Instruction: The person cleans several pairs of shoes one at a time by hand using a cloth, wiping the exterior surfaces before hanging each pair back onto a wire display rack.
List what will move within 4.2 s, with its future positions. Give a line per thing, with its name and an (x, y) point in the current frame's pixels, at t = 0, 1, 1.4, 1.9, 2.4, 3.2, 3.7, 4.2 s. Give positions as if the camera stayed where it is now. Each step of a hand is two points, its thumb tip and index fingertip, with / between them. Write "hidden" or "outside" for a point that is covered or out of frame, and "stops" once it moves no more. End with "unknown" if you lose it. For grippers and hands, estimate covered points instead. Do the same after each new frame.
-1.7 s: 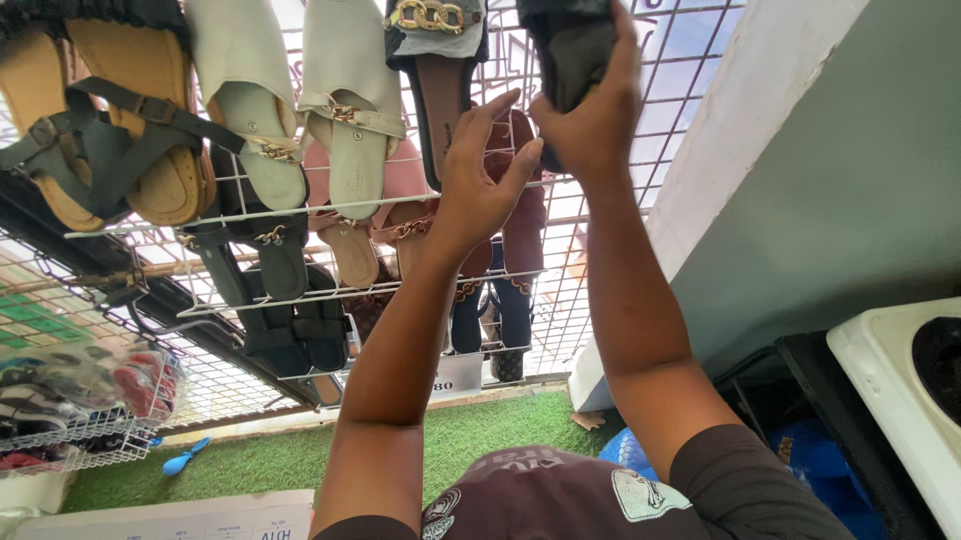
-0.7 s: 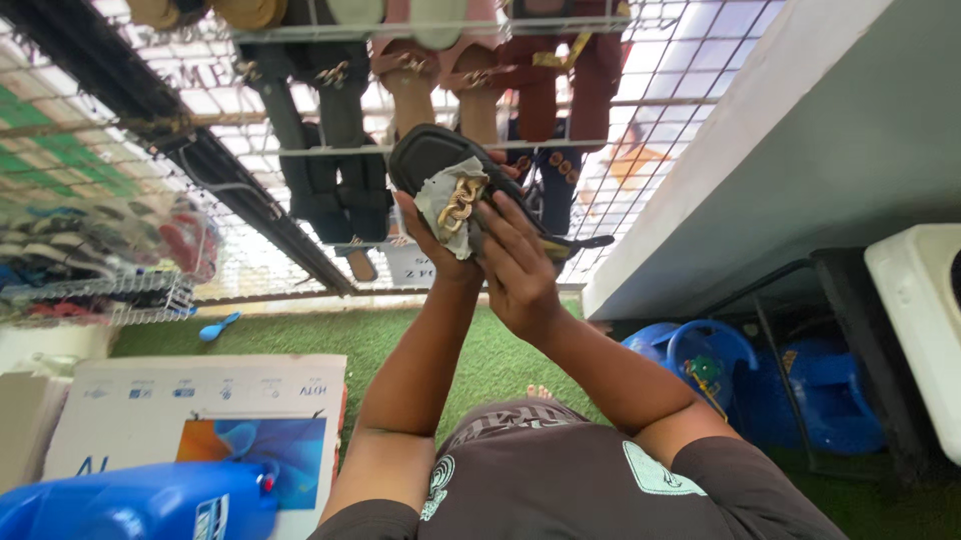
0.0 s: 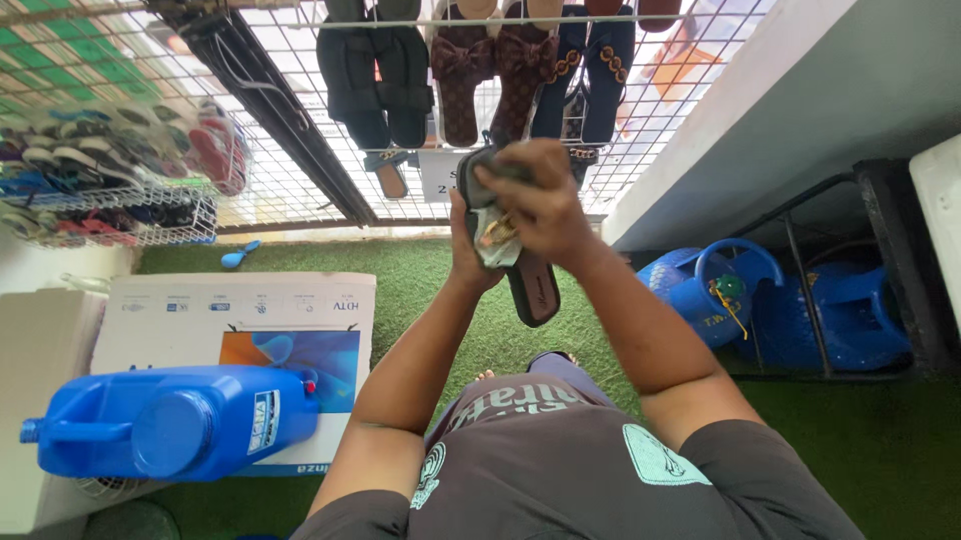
black slide sandal with gold chain: (508, 240) (593, 290) (597, 274) (588, 275) (600, 292) (595, 288) (539, 228) (560, 223)
gray and yellow cleaning cloth: (505, 172) (612, 225) (675, 160) (642, 217) (666, 257) (662, 205) (686, 232) (608, 235)
left hand: (449, 196)/(508, 181) (564, 237)/(599, 238) (563, 222)/(605, 228) (551, 223)/(602, 226) (568, 246)/(604, 256) (575, 240)/(614, 248) (471, 209)/(527, 182) (502, 211)/(543, 186)
right hand: (500, 202)/(483, 182) (610, 248)/(597, 241) (709, 136)/(677, 141) (629, 240)/(624, 216) (654, 263)/(657, 257) (671, 210)/(659, 193) (692, 229)/(699, 204) (572, 252)/(566, 229)

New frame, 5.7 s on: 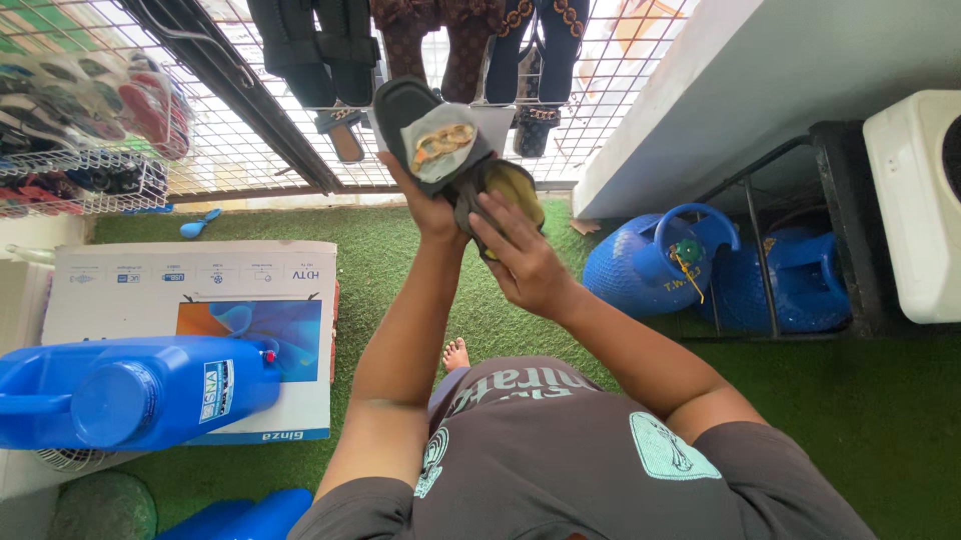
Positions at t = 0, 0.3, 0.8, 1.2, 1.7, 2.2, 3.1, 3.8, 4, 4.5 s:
black slide sandal with gold chain: (451, 165) (462, 168) (407, 162) (447, 187) (486, 91) outside outside outside stops
gray and yellow cleaning cloth: (503, 198) (509, 176) (498, 234) (443, 105) (575, 40) outside outside outside outside outside
left hand: (380, 162)/(429, 123) (406, 170)/(451, 140) (345, 142)/(422, 125) (415, 141)/(467, 154) (438, 56)/(497, 58) outside outside outside outside outside
right hand: (487, 254)/(478, 220) (462, 189)/(460, 180) (512, 207)/(475, 180) (417, 114)/(417, 98) outside outside outside outside outside outside

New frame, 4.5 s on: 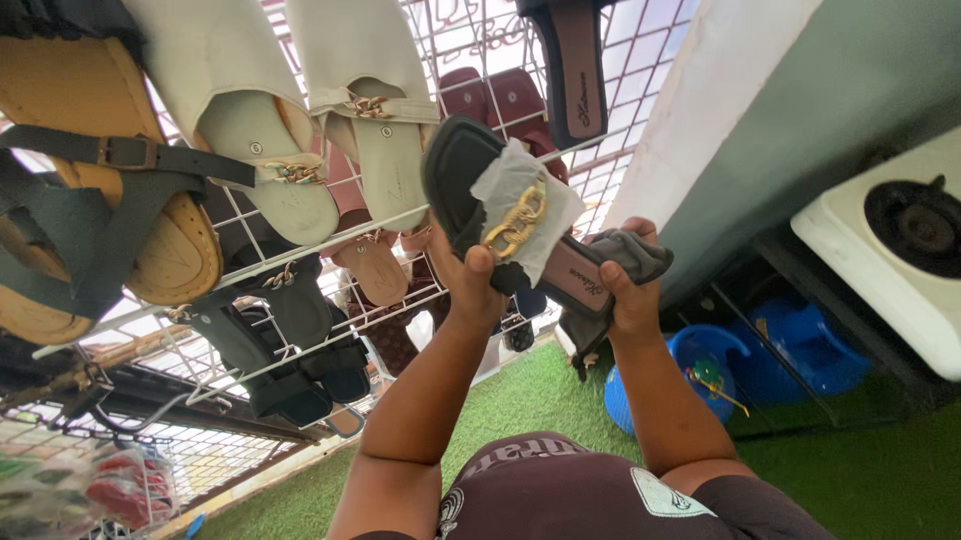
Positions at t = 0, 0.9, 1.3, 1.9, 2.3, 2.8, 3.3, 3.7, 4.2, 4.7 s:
black slide sandal with gold chain: (526, 225) (542, 376) (528, 432) (446, 417) (447, 412) (567, 475) outside outside outside (654, 479)
gray and yellow cleaning cloth: (623, 270) (658, 381) (531, 432) (457, 388) (449, 367) (625, 470) outside outside outside outside
left hand: (474, 263)/(469, 183) (480, 348)/(526, 330) (499, 385)/(536, 395) (439, 357)/(475, 383) (443, 347)/(473, 377) (609, 416)/(623, 445) outside outside (696, 464)/(741, 505) (626, 406)/(676, 430)
right hand: (607, 268)/(628, 223) (636, 372)/(641, 356) (551, 449)/(520, 423) (476, 418)/(438, 400) (468, 393)/(440, 379) (616, 499)/(600, 480) outside outside outside (618, 538)/(635, 503)

